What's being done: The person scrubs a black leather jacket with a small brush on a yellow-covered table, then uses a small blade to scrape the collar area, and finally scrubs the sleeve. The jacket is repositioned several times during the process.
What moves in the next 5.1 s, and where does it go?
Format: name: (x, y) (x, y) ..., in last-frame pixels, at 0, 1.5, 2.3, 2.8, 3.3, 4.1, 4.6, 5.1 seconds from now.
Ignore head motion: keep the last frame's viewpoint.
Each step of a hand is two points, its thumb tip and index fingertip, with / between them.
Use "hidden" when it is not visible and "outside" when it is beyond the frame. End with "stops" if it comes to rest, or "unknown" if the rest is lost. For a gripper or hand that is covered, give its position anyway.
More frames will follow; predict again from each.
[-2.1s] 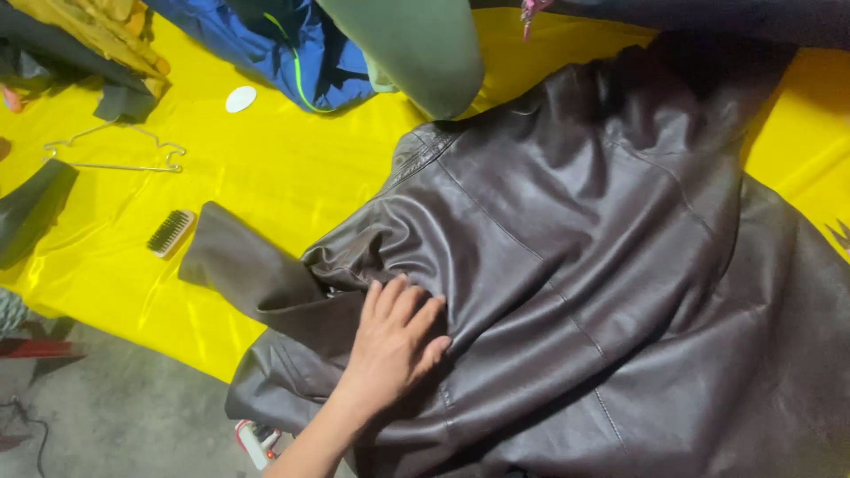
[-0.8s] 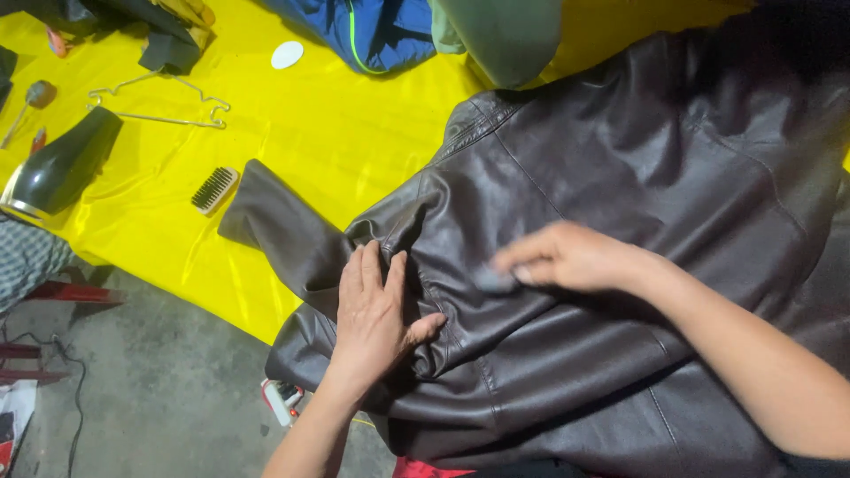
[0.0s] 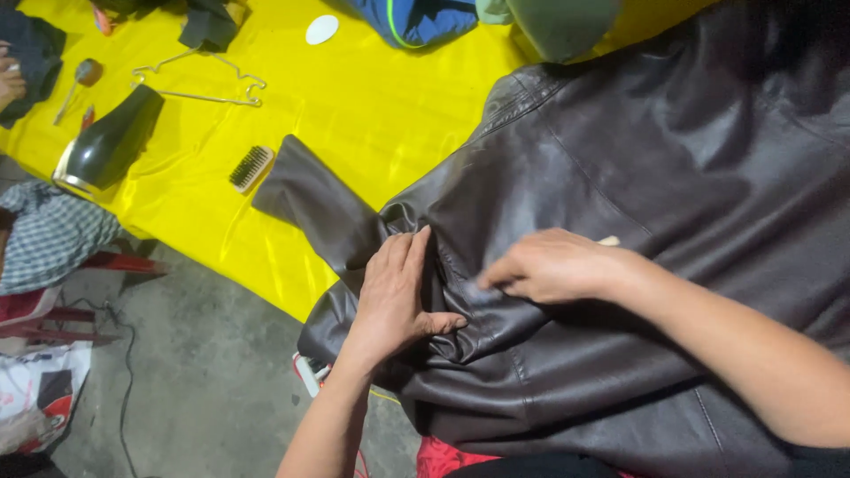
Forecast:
dark leather jacket: (631, 259) (649, 256) (650, 261) (662, 264) (668, 261) (656, 254) (654, 278) (659, 271)
small gray-tipped dauber brush: (489, 288) (539, 104) (577, 276) (603, 304) (549, 220) (529, 289) (624, 260) (778, 101)
left hand: (464, 327)/(425, 227) (470, 280)/(444, 248) (472, 284)/(447, 216) (542, 231)/(521, 150) (541, 217)/(490, 113) (461, 139)/(438, 121) (518, 173)/(492, 131) (568, 163)/(544, 107)
right hand: (511, 285)/(479, 287) (560, 135)/(522, 108) (606, 272)/(567, 264) (622, 296)/(587, 282) (564, 216)/(536, 198) (552, 280)/(521, 269) (656, 255)/(627, 233) (768, 149)/(731, 115)

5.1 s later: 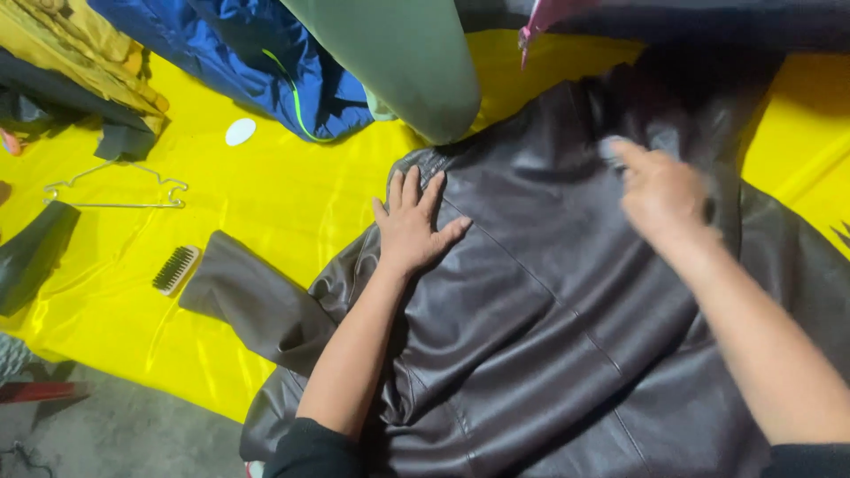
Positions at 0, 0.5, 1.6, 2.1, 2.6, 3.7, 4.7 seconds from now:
small gray-tipped dauber brush: (614, 150) (595, 112) (571, 242) (630, 229) outside hidden hidden
pink thread snips: (842, 239) (842, 239) (842, 239) (842, 239) (842, 239) hidden (496, 208)
left hand: (467, 219)/(440, 175) (473, 226)/(441, 174) (469, 225)/(431, 171) (465, 225)/(428, 173) (460, 220)/(426, 170) (414, 191)/(398, 188) (456, 201)/(451, 187)
right hand: (617, 186)/(586, 163) (596, 135)/(589, 131) (596, 261)/(566, 242) (634, 234)/(625, 209) outside unknown

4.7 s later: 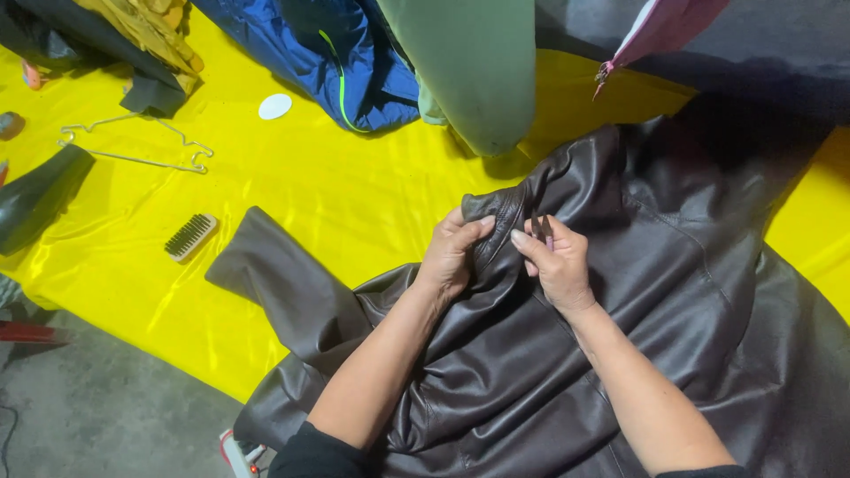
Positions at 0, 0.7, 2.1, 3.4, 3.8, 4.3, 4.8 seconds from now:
dark leather jacket: (584, 319) (584, 314) (585, 325) (584, 325) (585, 325) (581, 324) (563, 310)
pink thread snips: (542, 235) (535, 229) (555, 231) (524, 242) (540, 231) (577, 212) (634, 198)
left hand: (495, 218)/(491, 203) (491, 215)/(485, 199) (494, 224)/(489, 211) (483, 225)/(484, 210) (495, 223)/(498, 209) (493, 272)/(484, 217) (389, 275)/(389, 275)
right hand: (513, 234)/(520, 237) (521, 226)/(517, 197) (526, 222)/(534, 223) (512, 236)/(508, 223) (523, 227)/(530, 216) (547, 207)/(556, 192) (597, 182)/(613, 181)

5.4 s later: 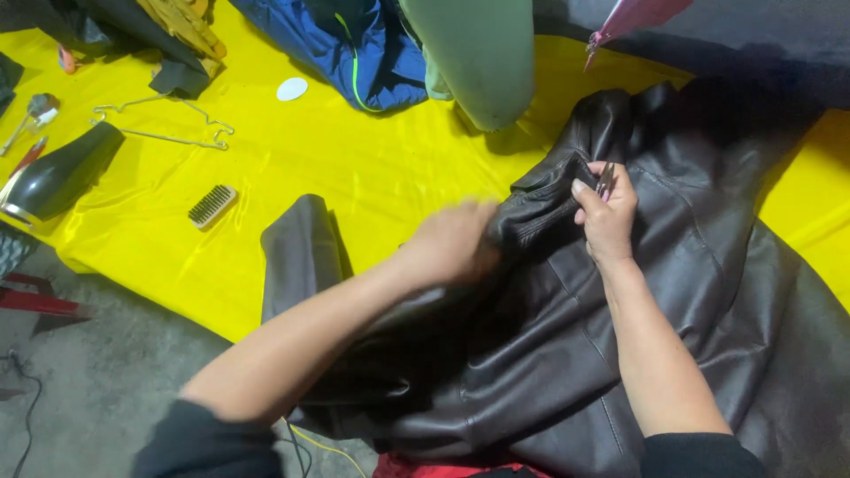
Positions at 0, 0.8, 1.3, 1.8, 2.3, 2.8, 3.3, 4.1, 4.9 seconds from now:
dark leather jacket: (571, 292) (566, 290) (552, 286) stops
pink thread snips: (604, 183) (585, 195) (571, 207) (554, 214) (537, 221) (518, 230) (494, 238) (524, 230) (500, 226)
left hand: (497, 262)/(496, 209) (501, 248)/(495, 251) (487, 232)/(485, 240) (483, 225)/(484, 234) (485, 220)/(485, 230) (477, 245)/(478, 240) (475, 244)/(479, 235) (491, 229)/(488, 227) (477, 220)/(480, 220)
right hand: (574, 184)/(588, 169) (550, 178)/(571, 160) (536, 200)/(541, 188) (515, 213)/(522, 193) (487, 239)/(499, 196) (499, 239)/(491, 211) (490, 244)/(480, 229) (497, 226)/(513, 183) (493, 229)/(488, 211)

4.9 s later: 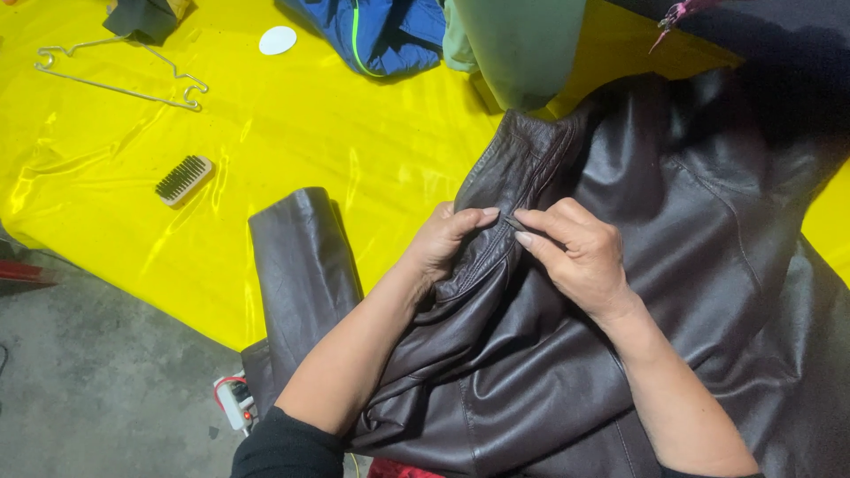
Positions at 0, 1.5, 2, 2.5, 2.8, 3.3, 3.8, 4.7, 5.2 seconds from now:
pink thread snips: (529, 231) (555, 226) (534, 222) hidden hidden hidden hidden (593, 208) (655, 190)
left hand: (498, 218)/(500, 218) (509, 213)/(505, 207) (504, 216)/(503, 205) (517, 230)/(516, 213) (517, 234)/(518, 214) (520, 235)/(523, 213) (518, 208)/(517, 209) (542, 238)/(538, 227) (457, 251)/(458, 221)
right hand: (519, 234)/(516, 213) (528, 226)/(534, 190) (517, 225)/(520, 204) (530, 210)/(566, 182) (562, 196)/(588, 170) (537, 206)/(564, 172) (555, 197)/(566, 171) (551, 195)/(576, 174) (626, 167)/(637, 178)

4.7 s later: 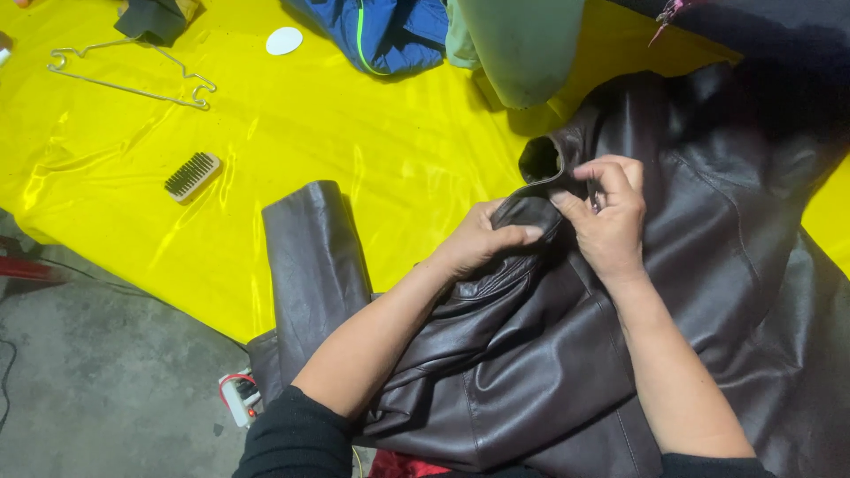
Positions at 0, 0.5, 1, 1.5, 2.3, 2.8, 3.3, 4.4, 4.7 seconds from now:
pink thread snips: (595, 200) (656, 182) (633, 185) (512, 241) (515, 229) (515, 236) (520, 234) (538, 214) (528, 215)
left hand: (544, 230)/(540, 219) (460, 242)/(461, 214) (458, 231)/(453, 236) (464, 233)/(461, 237) (475, 209)/(480, 203) (468, 210)/(478, 201) (467, 219)/(476, 216) (484, 232)/(489, 227) (487, 241)/(493, 232)
right hand: (553, 188)/(578, 167) (627, 160)/(638, 171) (607, 185)/(627, 180) (481, 262)/(484, 223) (504, 240)/(494, 201) (491, 241)/(493, 218) (489, 231)/(499, 221) (509, 214)/(515, 215) (497, 214)/(506, 208)

